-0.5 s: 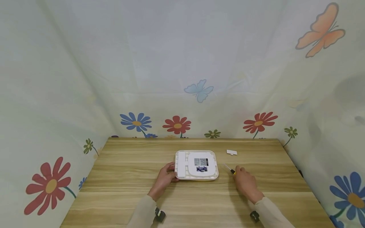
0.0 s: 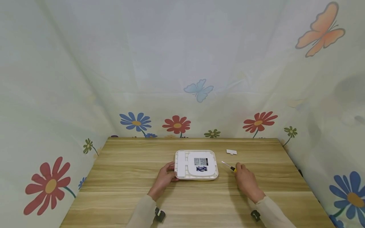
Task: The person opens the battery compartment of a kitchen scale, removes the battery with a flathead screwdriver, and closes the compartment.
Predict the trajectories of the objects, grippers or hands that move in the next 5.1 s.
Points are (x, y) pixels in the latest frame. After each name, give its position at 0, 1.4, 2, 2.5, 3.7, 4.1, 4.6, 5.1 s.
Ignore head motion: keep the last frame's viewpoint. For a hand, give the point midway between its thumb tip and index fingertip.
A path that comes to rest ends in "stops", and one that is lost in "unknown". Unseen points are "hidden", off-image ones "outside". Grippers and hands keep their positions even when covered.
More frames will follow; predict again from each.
yellow-handled flathead screwdriver: (236, 170) (231, 166) (228, 167) (224, 164) (221, 161) (219, 162) (218, 161) (216, 161)
right hand: (231, 170) (224, 165) (220, 165) (217, 164) (214, 162) stops

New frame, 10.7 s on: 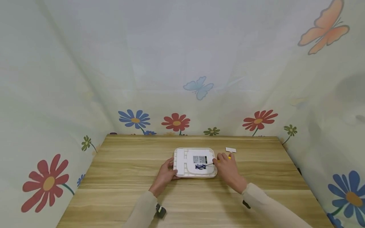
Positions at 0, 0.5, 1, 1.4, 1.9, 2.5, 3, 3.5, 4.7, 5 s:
yellow-handled flathead screwdriver: (218, 161) (219, 163) (220, 163) (220, 162) (222, 162) (220, 158) (217, 159) (216, 160) (212, 159) (211, 159)

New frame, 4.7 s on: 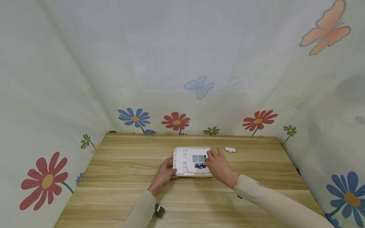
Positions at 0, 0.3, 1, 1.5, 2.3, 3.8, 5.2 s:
yellow-handled flathead screwdriver: (212, 159) (210, 159) (214, 160) (216, 161) (218, 164) stops

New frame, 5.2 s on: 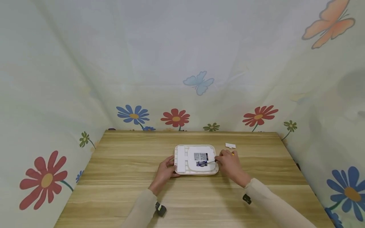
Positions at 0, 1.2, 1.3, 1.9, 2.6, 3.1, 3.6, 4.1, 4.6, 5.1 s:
yellow-handled flathead screwdriver: (220, 159) (221, 160) (221, 161) (225, 161) (231, 160) (236, 163) (237, 169) (237, 171) stops
right hand: (212, 159) (213, 160) (213, 160) (216, 160) (221, 158) (227, 160) (230, 165) (230, 168) (225, 158) (218, 156)

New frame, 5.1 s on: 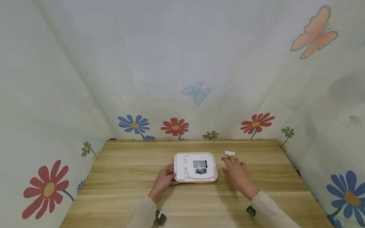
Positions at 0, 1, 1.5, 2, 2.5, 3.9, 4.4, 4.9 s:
small blue and white battery: (201, 169) (201, 169) (201, 169) (201, 170) (201, 170) (201, 170) (206, 168) (210, 162)
right hand: (217, 162) (206, 161) (202, 166) (200, 168) (201, 168) (203, 168) (205, 165) (208, 161)

